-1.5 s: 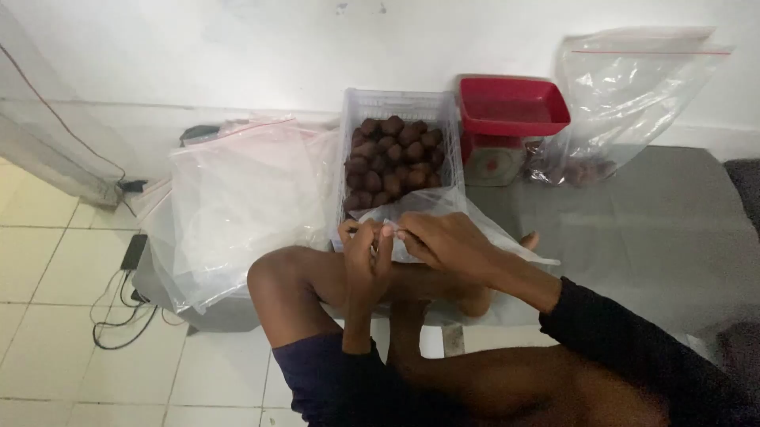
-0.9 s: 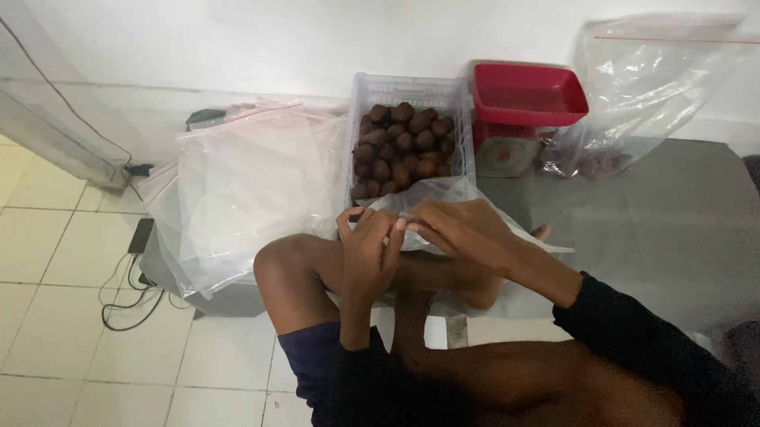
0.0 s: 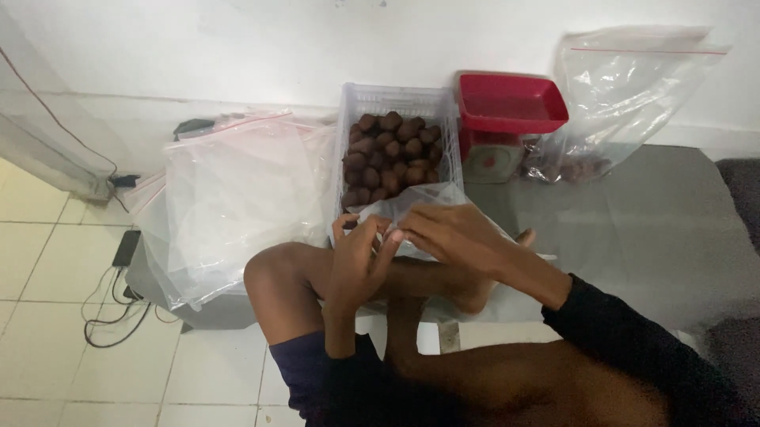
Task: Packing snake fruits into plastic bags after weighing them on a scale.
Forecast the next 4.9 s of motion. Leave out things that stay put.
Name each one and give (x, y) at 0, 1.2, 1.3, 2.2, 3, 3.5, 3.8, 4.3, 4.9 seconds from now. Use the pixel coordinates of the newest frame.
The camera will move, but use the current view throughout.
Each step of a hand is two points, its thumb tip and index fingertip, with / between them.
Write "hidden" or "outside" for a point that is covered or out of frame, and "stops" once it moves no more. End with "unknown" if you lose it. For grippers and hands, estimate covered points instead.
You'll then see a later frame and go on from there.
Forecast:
left hand: (401, 232)/(393, 242) (382, 233)/(379, 244) (385, 232)/(380, 247) (396, 237)/(390, 247) (392, 237)/(391, 248) (393, 238)/(392, 247) stops
right hand: (402, 235)/(409, 234) (418, 231)/(398, 228) (421, 220)/(407, 224) (420, 228)/(419, 232) (433, 230)/(427, 228) (443, 231)/(443, 226) (446, 220)/(454, 226) (448, 217)/(459, 225) (449, 217)/(467, 229)

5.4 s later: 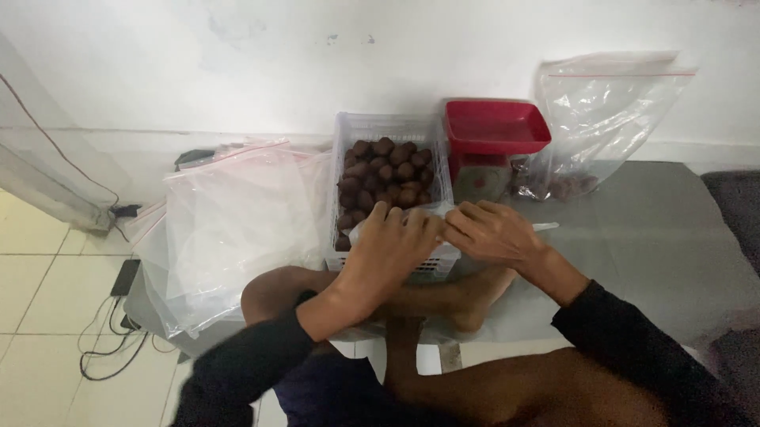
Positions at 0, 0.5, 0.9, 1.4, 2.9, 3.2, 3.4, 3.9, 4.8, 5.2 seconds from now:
clear zip bag with snake fruits: (430, 225) (428, 230) (423, 230) (418, 236) (440, 225) (438, 224) (440, 226) stops
left hand: (430, 236)/(416, 231) (398, 238)/(399, 254) (383, 246)/(387, 257) (377, 253)/(378, 263) (438, 258)/(419, 223) (424, 230)/(427, 236) (421, 237)/(426, 243) (410, 236)/(416, 245) (395, 229)/(398, 240) (392, 228)/(397, 238)
right hand: (441, 228)/(455, 230) (439, 237)/(450, 241) (432, 242)/(432, 242) (433, 246)/(433, 240) (460, 209)/(473, 216) (459, 222)/(475, 229) (461, 223)/(474, 233) (461, 218)/(475, 230) (482, 203)/(494, 214) (486, 199)/(499, 211)

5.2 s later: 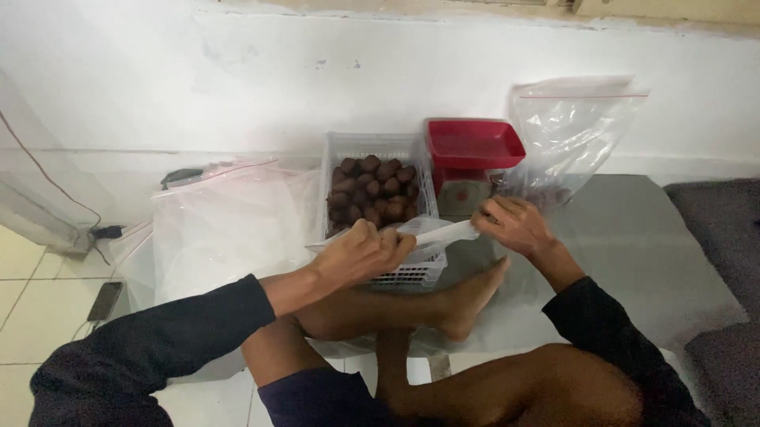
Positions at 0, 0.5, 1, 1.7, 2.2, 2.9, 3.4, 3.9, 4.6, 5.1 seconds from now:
clear zip bag with snake fruits: (425, 238) (420, 238) (409, 238) (393, 221) (391, 177) (602, 170) (628, 222) (585, 196) (567, 165) (577, 176)
left hand: (383, 237)/(388, 246) (378, 234)/(381, 241) (380, 226)/(382, 228) (379, 187)/(375, 200) (297, 195)/(297, 189) (369, 224)/(365, 219) (373, 227)/(368, 227) stops
right hand: (470, 208)/(482, 219) (479, 209)/(491, 217) (493, 213)/(508, 222) (424, 220)/(426, 187) (439, 112)/(428, 108) (680, 64)/(668, 107) (704, 161)/(716, 191) (655, 139)/(649, 153) (611, 113)/(595, 122) (546, 215)/(589, 208)

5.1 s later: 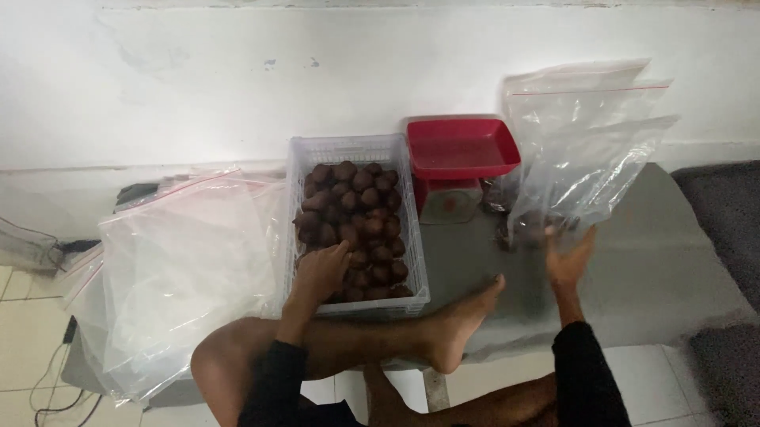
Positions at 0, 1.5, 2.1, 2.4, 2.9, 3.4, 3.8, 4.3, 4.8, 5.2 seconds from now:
clear zip bag with snake fruits: (582, 184) (569, 174) (573, 168) (572, 174) (571, 175) (568, 168) (572, 171) (566, 169) stops
left hand: (349, 257)/(345, 251) (350, 258)/(345, 255) (350, 260)/(344, 263) (349, 261)/(343, 262) (349, 266)/(342, 268) (344, 263)/(342, 259) (346, 264)/(341, 260) (340, 274)/(341, 259) (345, 270)/(339, 267) (345, 261)/(343, 258)
right hand: (546, 229)/(595, 219) (493, 230)/(552, 208) (492, 207)/(544, 193) (492, 212)/(541, 196) (494, 229)/(540, 206) (497, 209)/(533, 198) (495, 213)/(535, 193) (433, 258)/(433, 240) (489, 252)/(476, 249) (424, 238)/(429, 222)

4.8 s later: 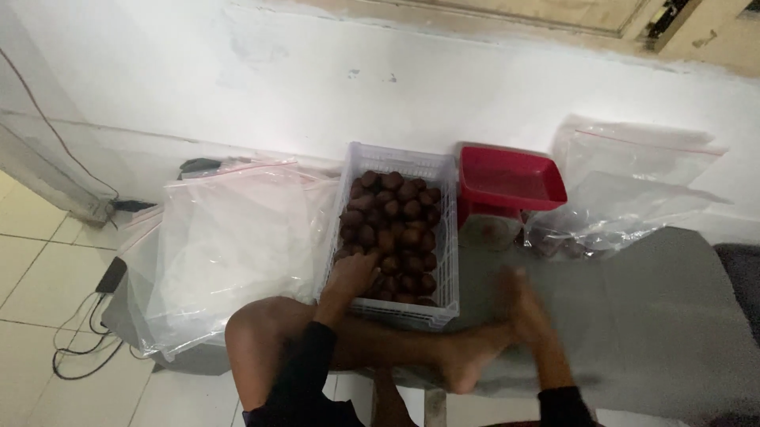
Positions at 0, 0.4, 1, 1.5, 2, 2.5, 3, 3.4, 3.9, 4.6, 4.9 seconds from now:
brown snake fruit: hidden hidden hidden hidden hidden hidden (402, 255) (435, 230) (469, 201) (484, 164) (480, 164)
left hand: (378, 268)/(372, 265) (381, 260)/(378, 257) (371, 230)/(368, 228) (369, 235)/(369, 233) (370, 239)/(367, 237) (370, 241)/(364, 239) (371, 241)/(366, 239) (371, 240)/(367, 238) (370, 242)/(367, 241) (370, 238)/(369, 237) (371, 236)/(371, 235)
right hand: (521, 279)/(507, 275) (463, 251)/(469, 238) (420, 248)/(424, 241) (402, 286)/(414, 281) (398, 300)/(416, 302) (390, 268)/(406, 270) (405, 239)/(404, 257) (454, 216)/(421, 238) (486, 190)/(457, 205) (470, 175)/(482, 160) (469, 173)/(482, 158)

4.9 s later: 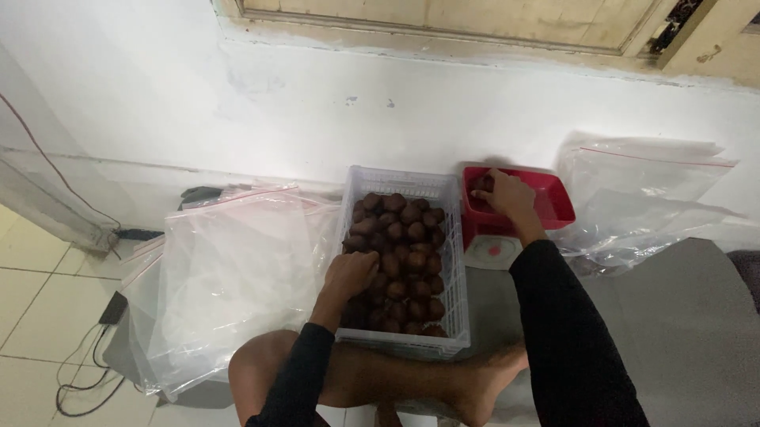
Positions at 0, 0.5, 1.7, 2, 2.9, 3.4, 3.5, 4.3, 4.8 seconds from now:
brown snake fruit: hidden hidden hidden (393, 308) (523, 184) (507, 191) stops
right hand: (472, 195)/(485, 179) (475, 191)/(495, 181) (384, 337)/(397, 323) (381, 330)/(407, 324) (507, 189)/(531, 183) (506, 200)/(515, 184) (506, 200)/(513, 185) (393, 307)/(386, 292) (372, 331)/(374, 312)

